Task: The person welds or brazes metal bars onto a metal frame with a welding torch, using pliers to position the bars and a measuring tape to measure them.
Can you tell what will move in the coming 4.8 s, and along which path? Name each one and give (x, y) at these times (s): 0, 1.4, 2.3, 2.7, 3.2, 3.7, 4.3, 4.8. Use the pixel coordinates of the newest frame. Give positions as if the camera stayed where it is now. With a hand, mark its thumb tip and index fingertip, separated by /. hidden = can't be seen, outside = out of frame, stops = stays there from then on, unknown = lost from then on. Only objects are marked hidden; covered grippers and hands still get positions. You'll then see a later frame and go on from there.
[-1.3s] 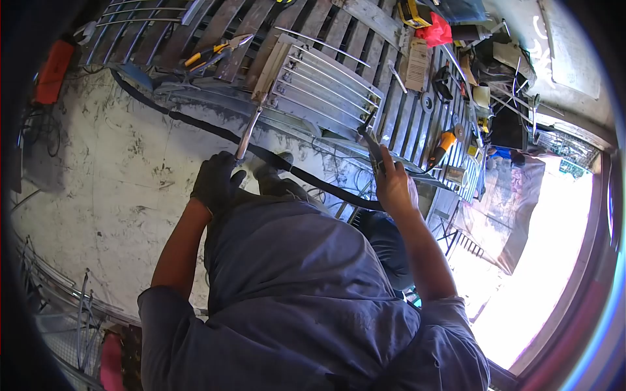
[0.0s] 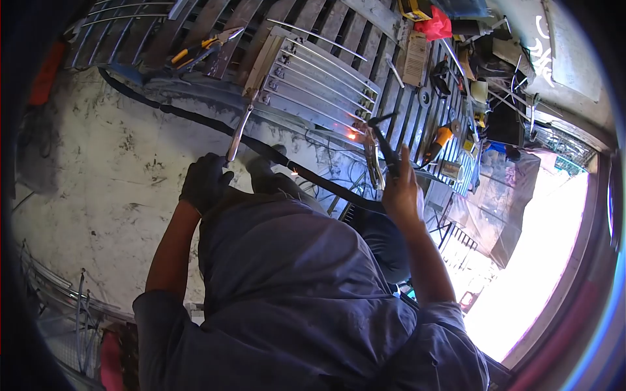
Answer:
black welding torch: (387, 152) (421, 149) (407, 134) (396, 136) (399, 135) (399, 140) (406, 138) (336, 83)
silver locking pliers: (240, 132) (281, 114) (272, 96) (242, 110) (240, 109) (226, 114) (253, 92) (237, 129)
left hand: (228, 176)/(224, 161) (334, 119)/(351, 89) (298, 126)/(288, 113) (244, 127)/(230, 124) (247, 129)/(232, 122) (242, 133)/(224, 128) (290, 123)/(278, 102) (329, 141)/(314, 124)
right hand: (391, 175)/(405, 145) (410, 162)/(431, 156) (395, 137)/(411, 133) (384, 135)/(396, 139) (386, 142)/(391, 144) (381, 159)/(393, 150) (388, 140)/(384, 143) (371, 143)/(363, 118)

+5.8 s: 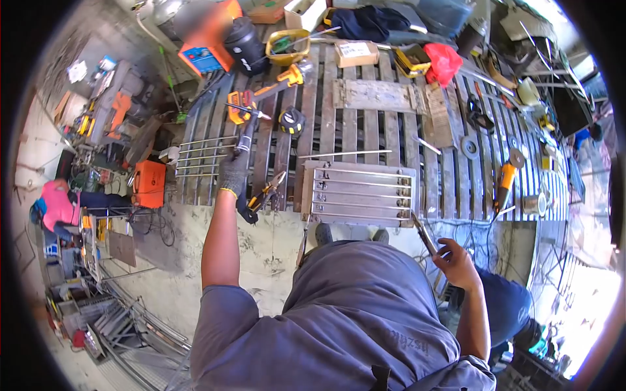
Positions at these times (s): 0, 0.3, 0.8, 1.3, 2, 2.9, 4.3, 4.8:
black welding torch: (245, 140) (255, 140) (261, 152) (261, 158) stops
silver locking pliers: (303, 240) (303, 240) (303, 240) (306, 228) (304, 228) (337, 133) (347, 125) (347, 125)
silver locking pliers: (424, 235) (426, 238) (425, 236) (420, 231) (423, 234) (462, 192) stops
white marker pen: (428, 146) (428, 146) (428, 146) (428, 146) (428, 146) (428, 146) (421, 141) (392, 211)
left hand: (245, 149)/(248, 157) (254, 154)/(254, 159) (262, 165)/(250, 165) (308, 246)/(298, 240) (305, 246)/(297, 239) (318, 152)/(314, 150) (392, 206)/(391, 185) (388, 211)/(388, 218)
right hand: (435, 259)/(441, 241) (427, 278)/(434, 262) (430, 257)/(444, 240) (426, 251)/(435, 245) (438, 247)/(439, 246) (457, 209)/(466, 209) (430, 154)/(429, 148) (411, 212)/(403, 202)

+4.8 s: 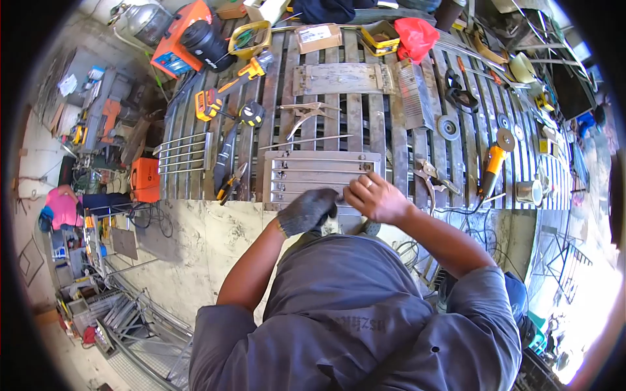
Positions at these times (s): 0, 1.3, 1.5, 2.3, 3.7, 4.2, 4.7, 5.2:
white marker pen: (341, 200) (391, 147) (390, 148) (395, 153) (404, 153) (365, 198) (341, 198) (288, 124)
left hand: (334, 201)/(337, 207) (298, 231)/(294, 232) (299, 233)/(295, 234) (297, 238)/(294, 236) (302, 231)/(298, 229) (319, 213)/(321, 202) (310, 214)/(310, 202) (273, 130)/(274, 127)
right hand: (358, 202)/(348, 191) (381, 155)/(381, 155) (381, 156)/(383, 155) (382, 157)/(385, 157) (389, 153)/(391, 152) (346, 205)/(348, 200) (318, 200)/(326, 204) (314, 228)/(323, 205)

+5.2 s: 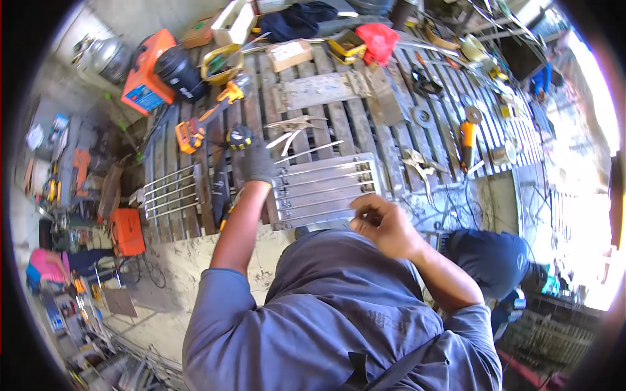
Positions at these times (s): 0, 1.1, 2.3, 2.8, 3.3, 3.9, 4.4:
left hand: (266, 150)/(265, 146) (339, 208)/(337, 182) (344, 209)/(337, 185) (335, 210)/(332, 188) (345, 188)/(344, 172) (348, 185)/(347, 173) (349, 181)/(348, 172)
right hand: (352, 225)/(352, 203) (359, 222)/(361, 231) (347, 209)/(336, 227) (340, 228)/(342, 229) (390, 168)/(391, 166) (365, 152)/(378, 146) (372, 149)/(376, 151)

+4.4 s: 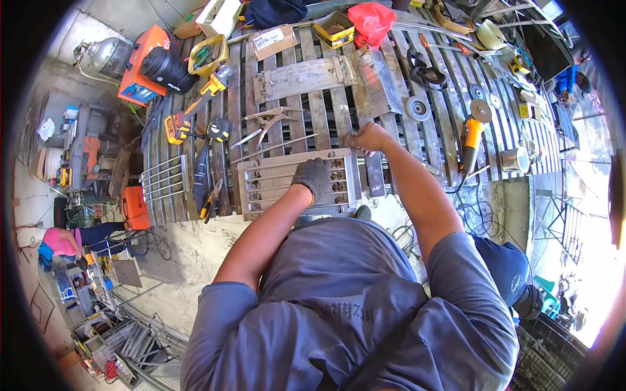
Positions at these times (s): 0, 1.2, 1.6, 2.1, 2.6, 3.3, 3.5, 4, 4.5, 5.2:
silver locking pliers: (428, 168) (401, 170) (358, 152) (353, 151) (367, 149) (383, 147) (394, 154) stops
steel frame with parallel bars: (296, 186) (296, 186) (296, 186) (296, 186) (293, 183) (136, 191) (132, 200) (161, 172) (248, 126) (257, 163)
left hand: (321, 177)/(322, 168) (321, 179)/(322, 169) (321, 177)/(321, 168) (322, 173)/(323, 169) (312, 172)/(316, 160) (117, 183)/(105, 185) (118, 199)/(100, 198) (162, 145)/(137, 139) (245, 144)/(217, 103) (269, 199)/(276, 170)
right hand: (351, 143)/(356, 146) (402, 180)/(410, 166) (368, 158)/(376, 154) (369, 159)/(370, 159) (370, 159)/(371, 159) (390, 160)/(398, 146) (394, 163)/(403, 144) (278, 214)/(263, 178) (283, 141)/(273, 142) (291, 145)/(293, 157)

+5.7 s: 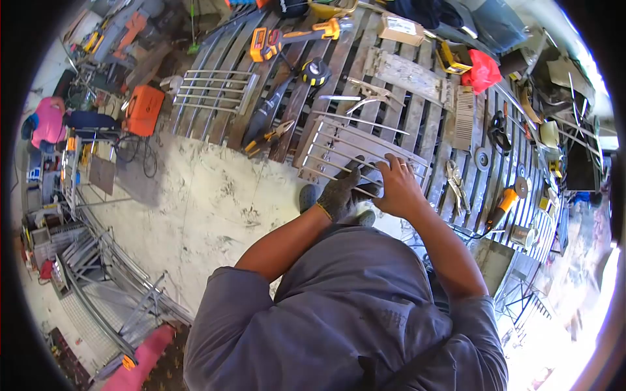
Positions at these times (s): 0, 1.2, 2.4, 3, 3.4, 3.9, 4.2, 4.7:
left hand: (357, 167)/(367, 160) (312, 151)/(319, 119) (309, 156)/(321, 131) (310, 154)/(322, 130) (309, 156)/(322, 127) (308, 157)/(323, 124) (309, 157)/(323, 125) (311, 149)/(324, 124)
right hand: (378, 199)/(380, 159) (377, 199)/(377, 168) (377, 199)/(376, 168) (374, 198)/(377, 167) (375, 190)/(377, 167) (373, 181)/(364, 163) (371, 179)/(362, 161) (378, 185)/(370, 162)

